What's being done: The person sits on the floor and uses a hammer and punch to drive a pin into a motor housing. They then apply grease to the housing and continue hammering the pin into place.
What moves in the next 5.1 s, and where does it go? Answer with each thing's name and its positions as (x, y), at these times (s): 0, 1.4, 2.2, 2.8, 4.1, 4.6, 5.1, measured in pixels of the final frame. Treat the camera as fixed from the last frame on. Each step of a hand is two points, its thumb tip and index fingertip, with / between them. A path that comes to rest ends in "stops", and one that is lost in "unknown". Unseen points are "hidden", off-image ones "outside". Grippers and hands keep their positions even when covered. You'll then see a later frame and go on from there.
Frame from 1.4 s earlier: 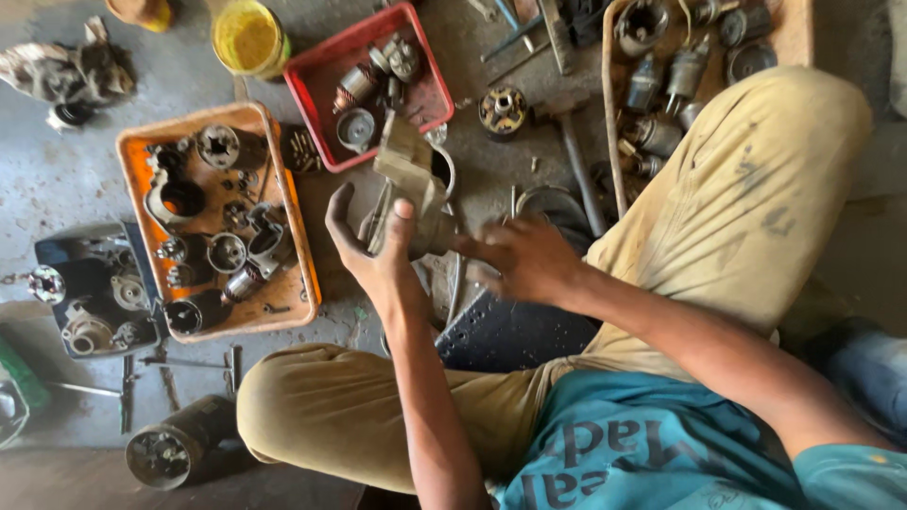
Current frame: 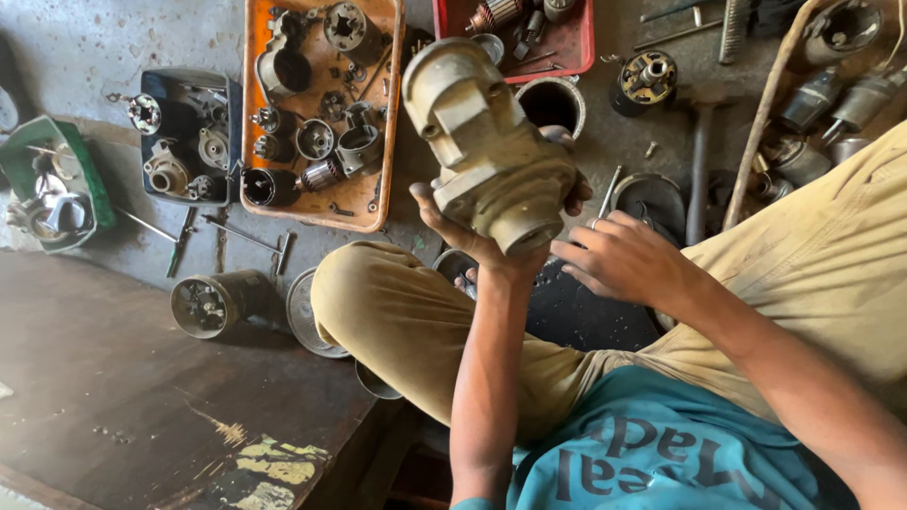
grey cast-metal starter motor housing: (489, 149) (638, 172) (546, 124) (507, 116) (532, 110) (536, 110) (546, 106)
left hand: (416, 207)/(466, 149) (648, 219)/(569, 99) (524, 130)/(490, 112) (461, 128)/(490, 108) (490, 129)/(510, 107) (491, 125)/(506, 106) (513, 119)/(511, 106)
right hand: (572, 271)/(556, 244) (702, 200)/(683, 121) (596, 188)/(612, 144) (576, 260)/(549, 181) (593, 226)/(595, 155) (594, 217)/(598, 160) (587, 220)/(595, 172)

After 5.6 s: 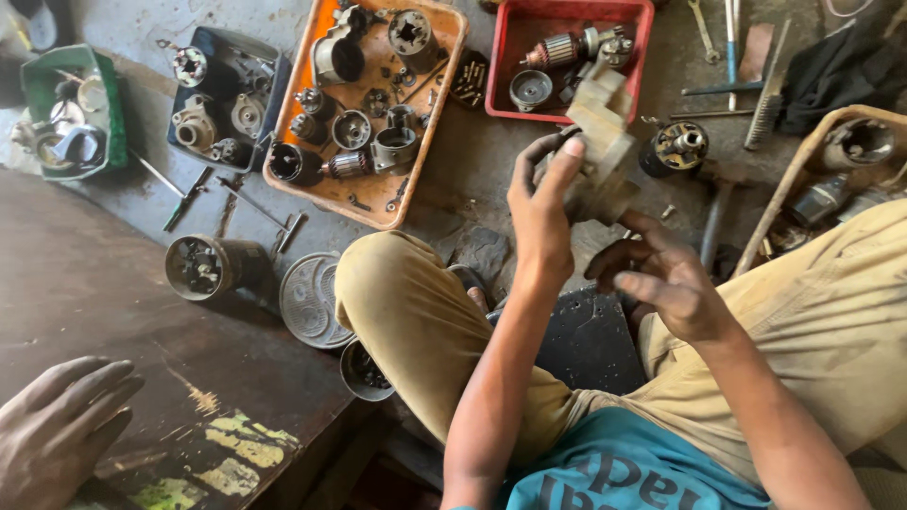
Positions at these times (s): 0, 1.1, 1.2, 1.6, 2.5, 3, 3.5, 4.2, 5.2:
grey cast-metal starter motor housing: (598, 144) (588, 152) (586, 150) (593, 146) (612, 156) (579, 135) (578, 140) (581, 140) (570, 140)
left hand: (571, 150)/(561, 137) (554, 148)/(555, 137) (550, 146)/(551, 137) (568, 141)/(561, 129) (582, 150)/(553, 120) (543, 130)/(541, 116) (551, 131)/(528, 111) (551, 131)/(543, 122) (534, 135)/(536, 126)
right hand: (611, 279)/(607, 211) (602, 257)/(616, 205) (593, 260)/(607, 202) (592, 265)/(599, 195) (610, 240)/(609, 209) (596, 244)/(600, 200) (570, 263)/(576, 216) (595, 235)/(601, 203) (575, 283)/(575, 213)

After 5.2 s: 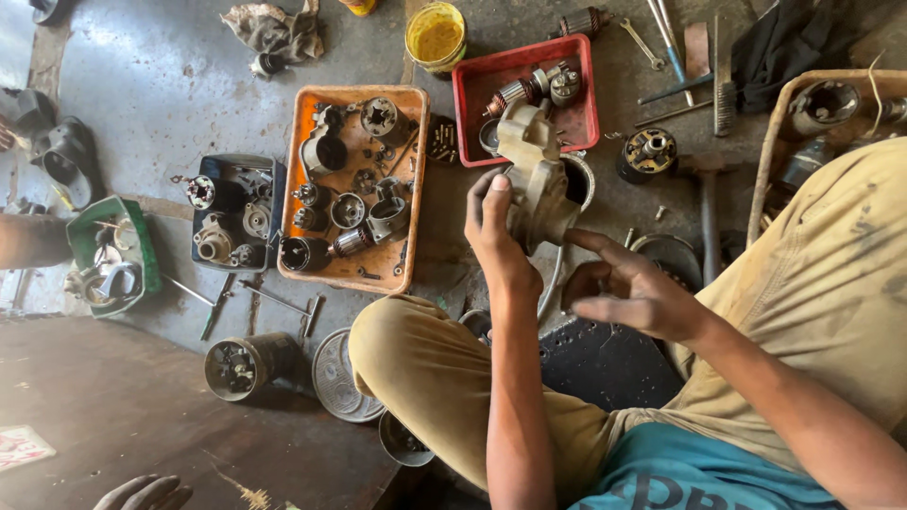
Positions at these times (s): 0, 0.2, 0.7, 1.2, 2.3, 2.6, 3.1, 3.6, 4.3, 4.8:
grey cast-metal starter motor housing: (536, 177) (539, 177) (555, 176) (549, 175) (549, 171) (551, 173) (554, 177) (551, 173) (555, 176) (579, 191)
left hand: (501, 182)/(504, 171) (514, 181)/(506, 171) (529, 179)/(506, 168) (529, 180)/(509, 166) (538, 181)/(510, 165) (530, 183)/(514, 166) (543, 187)/(494, 164) (528, 185)/(494, 161) (517, 188)/(510, 167) (586, 200)/(508, 164)
right hand: (578, 306)/(560, 240) (589, 261)/(582, 228) (582, 295)/(575, 238) (581, 328)/(563, 238) (596, 324)/(575, 238) (583, 294)/(586, 223) (588, 285)/(592, 243) (586, 311)/(578, 236) (637, 334)/(583, 250) (600, 253)/(601, 243)

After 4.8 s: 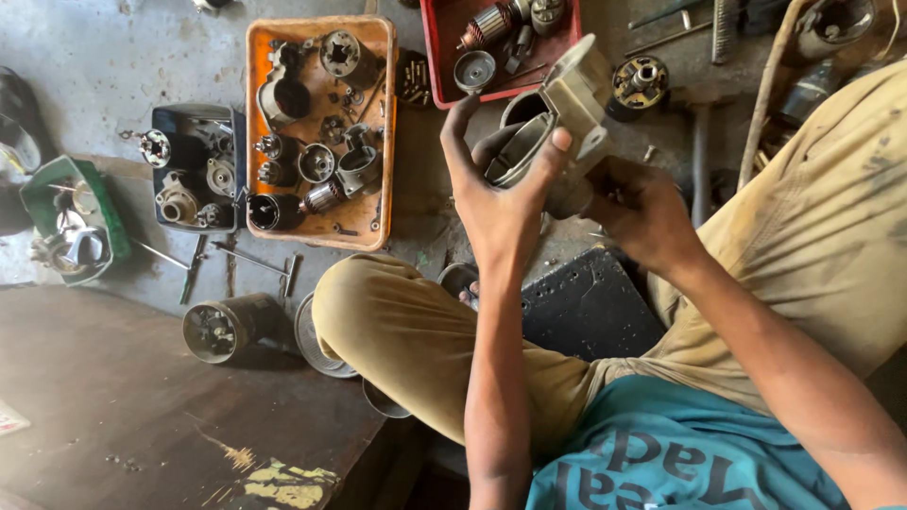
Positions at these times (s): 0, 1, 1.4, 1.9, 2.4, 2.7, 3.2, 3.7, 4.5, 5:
grey cast-metal starter motor housing: (556, 130) (520, 123) (516, 130) (487, 115) (507, 134) (567, 201) (608, 313) (591, 271) (592, 270) (588, 259)
small flat white tapered piece: hidden hidden hidden outside outside outside (620, 132) (549, 203) (540, 204) (558, 137)
left hand: (559, 140)/(475, 102) (484, 120)/(456, 115) (494, 114)/(456, 104) (425, 131)/(461, 100) (434, 164)/(486, 108) (519, 213)/(542, 138) (552, 260)/(557, 163) (528, 221)/(527, 188) (533, 218)/(519, 190) (518, 204)/(507, 174)
right hand: (580, 199)/(582, 188) (566, 203)/(566, 172) (561, 207)/(556, 176) (847, 394)/(858, 389) outside outside (651, 137)/(624, 114) (571, 186)/(549, 193) (562, 205)/(545, 198) (584, 144)/(564, 146)

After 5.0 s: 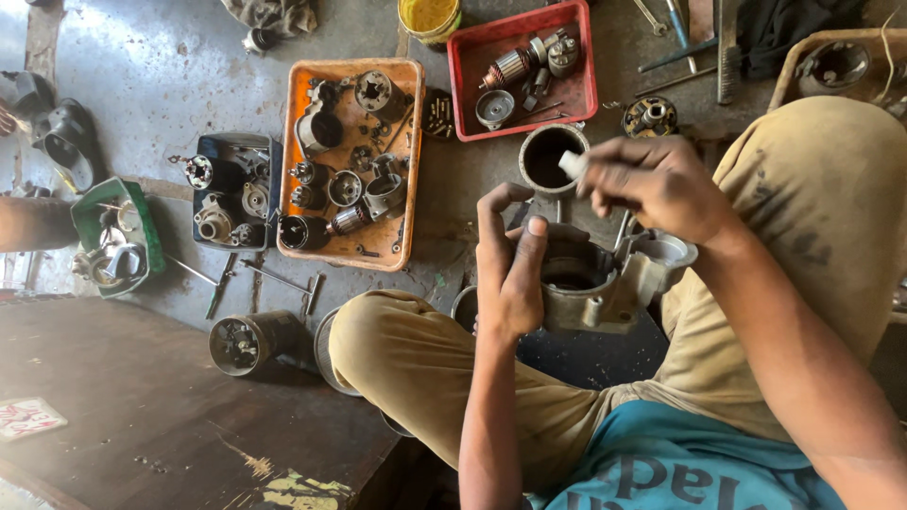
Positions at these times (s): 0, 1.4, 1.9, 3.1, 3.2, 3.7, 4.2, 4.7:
grey cast-metal starter motor housing: (602, 276) (526, 167) (531, 166) (533, 162) (532, 162) (531, 161) (524, 160) (515, 166)
small flat white tapered piece: (574, 166) (595, 192) (585, 213) (591, 211) (589, 211) (592, 209) (623, 198) (693, 142)
left hand: (537, 224)/(527, 197) (473, 180)/(501, 143) (480, 181)/(494, 137) (483, 186)/(494, 138) (484, 185)/(494, 138) (486, 187)/(495, 137) (474, 193)/(486, 135) (445, 225)/(494, 159)
right hand: (598, 172)/(579, 174) (610, 196)/(607, 179) (596, 218)/(596, 199) (597, 221)/(599, 199) (597, 219)/(598, 199) (596, 218)/(599, 199) (636, 203)/(633, 193) (716, 148)/(699, 156)

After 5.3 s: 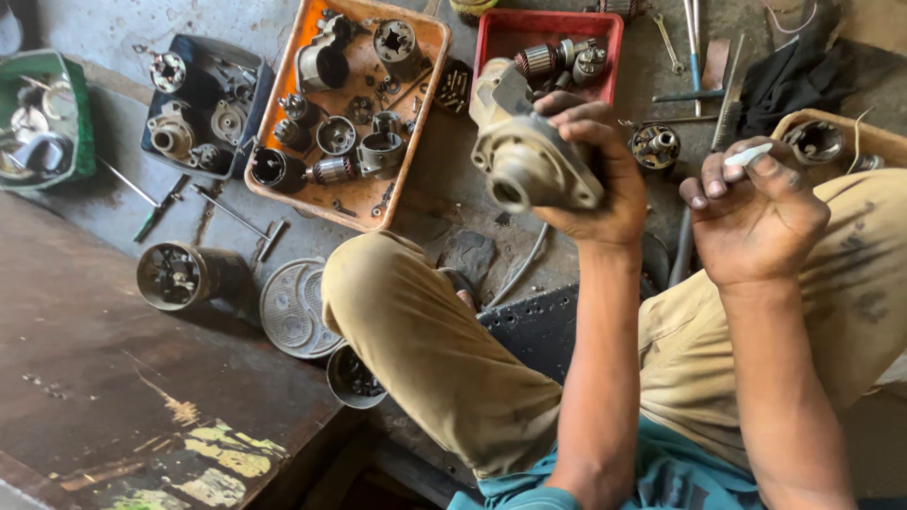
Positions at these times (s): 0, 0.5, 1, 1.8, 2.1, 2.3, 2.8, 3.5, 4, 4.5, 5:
grey cast-metal starter motor housing: (524, 144) (489, 183) (459, 179) (723, 317) (567, 154) (528, 195) (603, 290) (560, 258) (530, 224) (518, 194) (554, 151)
small flat white tapered piece: (747, 154) (753, 148) (735, 149) (830, 134) (802, 137) (755, 143) (664, 162) (608, 174) (593, 192) (621, 174) (621, 174)
left hand: (507, 179)/(536, 114) (457, 218)/(477, 166) (503, 181)/(458, 180) (669, 296)/(719, 355) (593, 202)/(584, 170) (493, 159)/(546, 169) (560, 342)/(569, 246) (548, 295)/(551, 240) (525, 266)/(499, 229) (509, 231)/(492, 191) (546, 191)/(528, 143)
right hand: (765, 169)/(752, 173) (768, 163)/(765, 176) (753, 161)/(747, 170) (835, 147)/(826, 162) (815, 145)/(804, 154) (773, 152)/(762, 155) (673, 166)/(677, 157) (605, 172)/(613, 168) (596, 183)/(600, 183) (722, 120)/(725, 127) (792, 86)/(789, 90)

